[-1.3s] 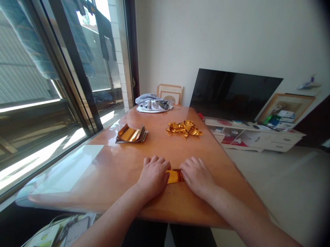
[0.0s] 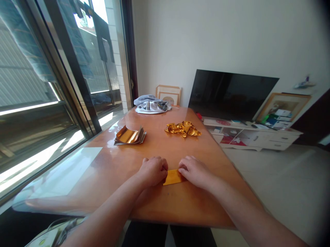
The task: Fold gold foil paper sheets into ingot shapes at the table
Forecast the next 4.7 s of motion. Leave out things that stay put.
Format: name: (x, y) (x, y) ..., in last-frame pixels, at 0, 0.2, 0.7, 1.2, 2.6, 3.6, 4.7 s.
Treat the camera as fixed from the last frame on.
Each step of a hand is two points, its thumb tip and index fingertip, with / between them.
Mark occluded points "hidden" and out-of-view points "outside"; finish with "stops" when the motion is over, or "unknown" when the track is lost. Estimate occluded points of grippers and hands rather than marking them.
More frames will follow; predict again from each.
gold foil paper sheet: (173, 176) (173, 177) (171, 177) (174, 176) (167, 178) (166, 178) (167, 173)
left hand: (164, 173)/(166, 173) (164, 174)/(166, 173) (163, 174)/(165, 172) (164, 176)/(166, 173) (159, 174)/(163, 175) (155, 182)/(162, 181) (163, 182)/(160, 182)
right hand: (182, 169)/(183, 172) (183, 170)/(183, 172) (181, 176)/(180, 179) (184, 171)/(183, 170) (176, 174)/(171, 175) (172, 186)/(172, 183) (168, 184)/(171, 183)

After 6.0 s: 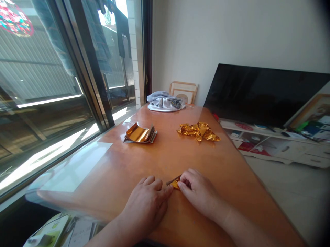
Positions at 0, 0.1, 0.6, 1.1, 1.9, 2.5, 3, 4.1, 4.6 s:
gold foil paper sheet: (175, 183) (175, 182) (175, 182) (175, 183) (175, 183) (175, 184) (176, 183) (182, 183) (185, 183)
left hand: (167, 199)/(171, 195) (167, 198)/(170, 195) (167, 198)/(171, 196) (168, 199)/(171, 196) (170, 197)/(170, 198) (172, 201)/(172, 199) (173, 201)/(172, 200) (175, 203)/(175, 204) (176, 205)/(175, 203)
right hand: (183, 183)/(184, 187) (183, 183)/(185, 187) (183, 182)/(185, 186) (183, 182)/(185, 187) (182, 183)/(180, 183) (182, 183)/(181, 187) (182, 184)/(179, 186) (189, 198)/(181, 193) (202, 202)/(193, 198)

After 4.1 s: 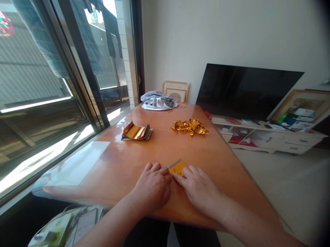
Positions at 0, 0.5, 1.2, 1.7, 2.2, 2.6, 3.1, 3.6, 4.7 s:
gold foil paper sheet: (176, 169) (178, 169) (177, 169) (176, 169) (179, 169) (179, 167) (182, 175) stops
left hand: (170, 185)/(171, 186) (171, 186)/(171, 186) (172, 185)/(172, 182) (166, 183)/(165, 182) (167, 168)/(164, 170) (166, 167)/(166, 170) (169, 170)/(171, 168) (171, 171)/(176, 172) (181, 183)/(180, 185)
right hand: (183, 181)/(176, 178) (193, 183)/(186, 181) (189, 185)/(183, 182) (190, 185)/(182, 181) (190, 184)/(182, 182) (191, 184)/(181, 179) (192, 172)/(190, 155) (190, 171)/(186, 163) (195, 172)/(191, 173)

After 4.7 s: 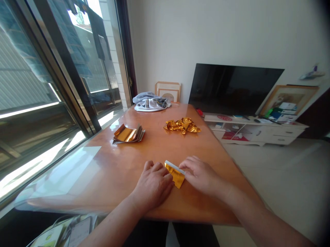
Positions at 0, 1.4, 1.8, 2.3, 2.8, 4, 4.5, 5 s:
left hand: (173, 182)/(172, 184) (169, 187)/(171, 182) (169, 185)/(170, 184) (172, 186)/(171, 184) (174, 183)/(171, 186) (164, 180)/(170, 183) (163, 181)/(171, 183) (161, 182)/(170, 182)
right hand: (187, 170)/(183, 172) (186, 167)/(183, 166) (185, 183)/(181, 183) (184, 178)/(181, 182) (185, 185)/(185, 186) (179, 177)/(179, 176) (180, 176)/(180, 177) (182, 176)/(184, 179)

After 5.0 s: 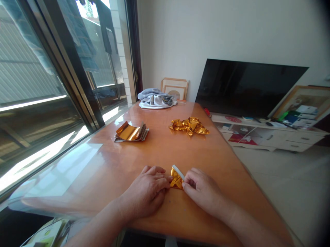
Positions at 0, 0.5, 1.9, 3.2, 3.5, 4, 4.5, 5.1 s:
left hand: (164, 191)/(175, 192) (165, 194)/(181, 190) (175, 185)/(175, 188) (178, 185)/(180, 187) (178, 185)/(180, 186) (177, 185)/(181, 185) (171, 183)/(181, 184) (170, 181)/(179, 178)
right hand: (188, 184)/(190, 188) (188, 184)/(190, 188) (190, 184)/(190, 188) (189, 198)/(184, 196) (194, 198)/(190, 197) (198, 198)/(191, 193) (189, 196)/(182, 194) (183, 196)/(178, 194)

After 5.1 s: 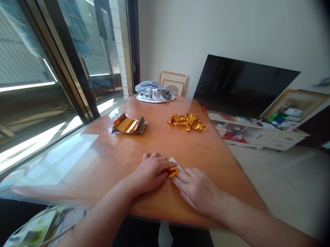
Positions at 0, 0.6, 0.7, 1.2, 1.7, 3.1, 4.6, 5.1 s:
left hand: (168, 172)/(177, 169) (168, 172)/(176, 171) (168, 172)/(176, 171) (167, 173)/(174, 174) (170, 176)/(174, 178) (172, 175)/(177, 177) (170, 171)/(176, 168) (170, 159)/(168, 157)
right hand: (181, 186)/(175, 184) (177, 185)/(172, 183) (177, 185)/(171, 183) (182, 186)/(173, 182) (185, 177)/(177, 177) (184, 175)/(183, 179) (180, 172)/(183, 173) (179, 171)/(182, 173)

